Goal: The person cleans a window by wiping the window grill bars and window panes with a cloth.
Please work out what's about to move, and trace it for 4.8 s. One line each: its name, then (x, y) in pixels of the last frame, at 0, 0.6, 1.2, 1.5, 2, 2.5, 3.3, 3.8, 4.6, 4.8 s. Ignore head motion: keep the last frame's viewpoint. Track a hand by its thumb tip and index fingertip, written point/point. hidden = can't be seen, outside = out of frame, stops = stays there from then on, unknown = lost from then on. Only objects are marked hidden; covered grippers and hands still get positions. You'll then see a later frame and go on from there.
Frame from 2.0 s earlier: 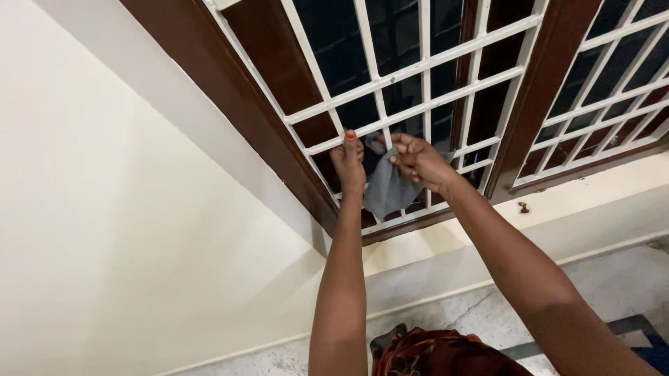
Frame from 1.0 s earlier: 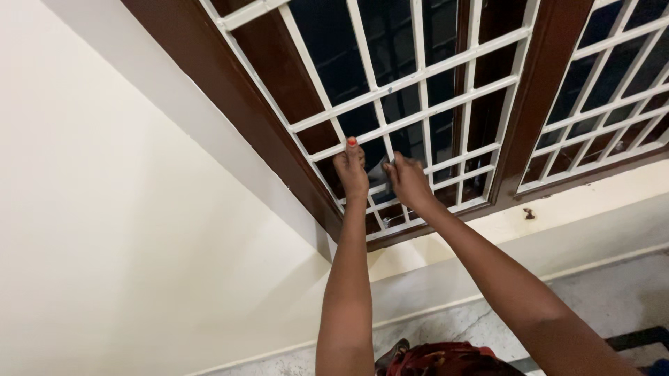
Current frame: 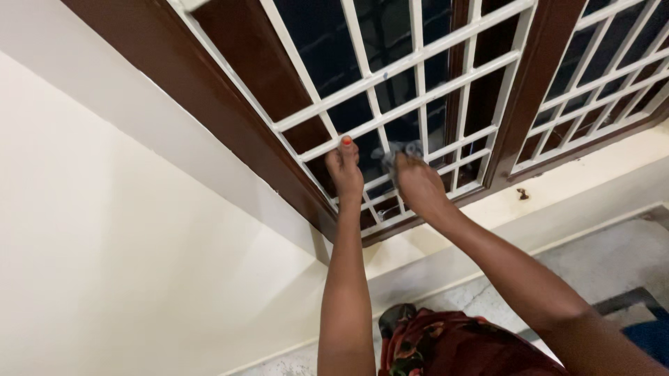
grey cleaning cloth: (397, 159) (399, 127) (414, 153) (405, 140) (469, 133) (406, 145) (460, 99) (444, 137) (374, 181) (392, 177)
left hand: (344, 142)/(352, 155) (342, 146)/(345, 144) (341, 144)/(346, 148) (346, 152)/(352, 151) (340, 143)/(345, 141) (342, 145)/(348, 150) (341, 143)/(347, 149) (341, 145)/(347, 151) (341, 141)/(347, 145) (340, 142)/(346, 144)
right hand: (397, 173)/(399, 165) (409, 115)/(408, 99) (425, 158)/(424, 140) (412, 121)/(404, 117) (490, 137)/(486, 123) (411, 138)/(413, 120) (480, 105)/(468, 91) (448, 115)/(443, 115) (362, 210)/(361, 199) (386, 188)/(384, 185)

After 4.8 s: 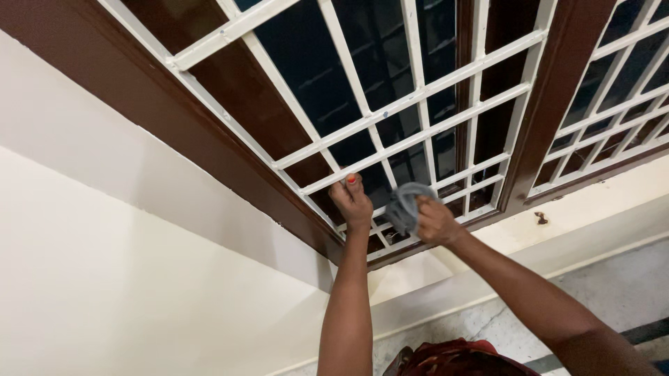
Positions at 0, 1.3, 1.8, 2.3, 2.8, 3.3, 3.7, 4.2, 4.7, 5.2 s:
grey cleaning cloth: (406, 206) (522, 143) (490, 169) (457, 162) (481, 166) (414, 175) (419, 174) (430, 190) (382, 207) (389, 214)
right hand: (398, 217)/(396, 214) (518, 148)/(537, 161) (510, 160)/(519, 171) (474, 130)/(477, 115) (476, 177)/(485, 172) (422, 155)/(422, 136) (429, 159)/(423, 147) (424, 218)/(410, 200) (389, 185)/(391, 181) (374, 239)/(370, 234)

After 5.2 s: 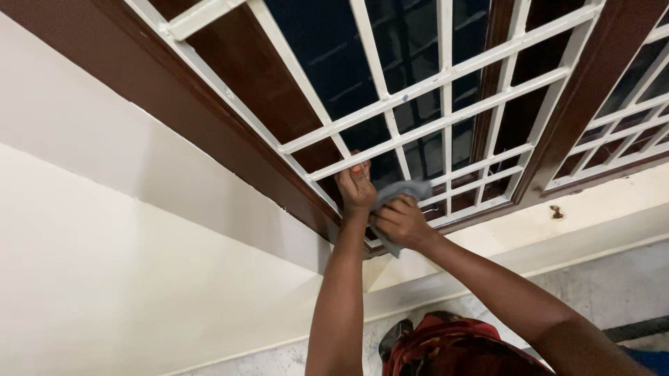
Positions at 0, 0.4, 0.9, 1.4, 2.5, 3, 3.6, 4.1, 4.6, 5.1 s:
grey cleaning cloth: (395, 201) (391, 192) (430, 181) (430, 163) (408, 196) (513, 160) (486, 157) (463, 168) (438, 169) (566, 147)
right hand: (378, 225)/(373, 220) (377, 218)/(373, 218) (432, 201)/(440, 181) (442, 132)/(437, 121) (404, 210)/(394, 209) (467, 170)/(476, 163) (474, 135)/(474, 137) (439, 180)/(432, 181) (434, 167)/(439, 173) (554, 158)/(576, 157)

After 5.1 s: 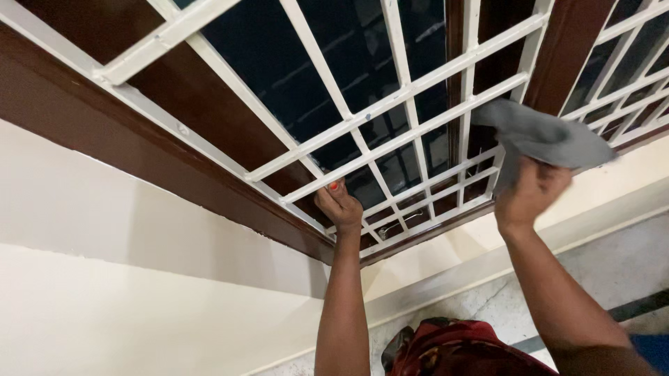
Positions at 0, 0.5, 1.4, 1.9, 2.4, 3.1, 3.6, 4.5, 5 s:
grey cleaning cloth: (537, 140) (472, 146) (486, 163) (369, 184) (380, 212) (441, 179) (443, 141) (401, 167) (420, 189)
left hand: (331, 181)/(341, 179) (331, 182)/(337, 173) (331, 184)/(335, 174) (331, 181)/(334, 170) (340, 168)/(348, 168) (344, 165)/(329, 164) (342, 165)/(331, 169) stops
right hand: (527, 152)/(548, 148) (455, 154)/(455, 154) (489, 169)/(511, 169) (383, 194)/(379, 158) (357, 248)/(349, 232) (432, 193)/(429, 182) (460, 118)/(461, 97) (407, 141)/(415, 119) (419, 212)/(407, 196)

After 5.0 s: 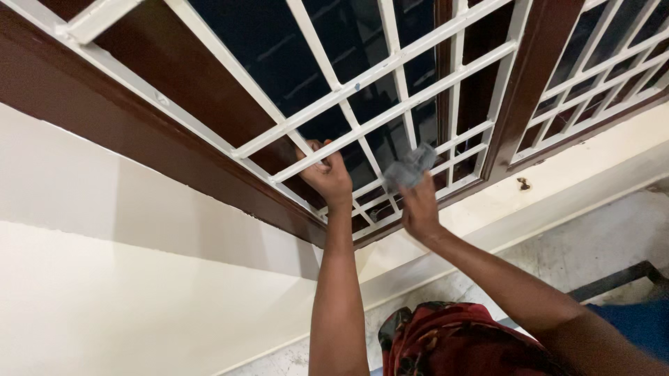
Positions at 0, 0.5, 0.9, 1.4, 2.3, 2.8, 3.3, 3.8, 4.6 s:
grey cleaning cloth: (409, 168) (355, 194) (454, 155) (457, 177) (370, 218) (371, 215) (356, 222) (391, 216) (375, 209)
right hand: (407, 192)/(396, 174) (341, 230)/(339, 218) (454, 154)/(459, 153) (461, 157)/(458, 147) (371, 228)/(369, 225) (375, 232)/(369, 216) (356, 214)/(359, 211) (396, 230)/(400, 220) (385, 196)/(385, 171)

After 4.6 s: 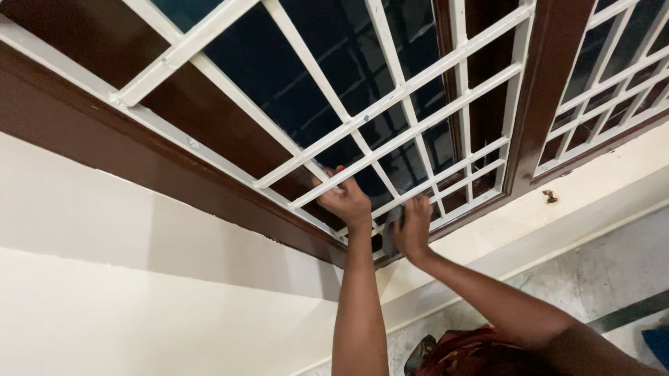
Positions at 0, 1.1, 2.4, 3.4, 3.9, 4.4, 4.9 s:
grey cleaning cloth: (392, 230) (475, 179) (387, 240) (503, 204) (465, 204) (469, 233) (444, 229)
right hand: (403, 217)/(401, 193) (428, 195)/(429, 182) (369, 263)/(357, 257) (501, 210)/(503, 186) (456, 209)/(454, 211) (452, 234)/(452, 230) (436, 224)/(434, 218)

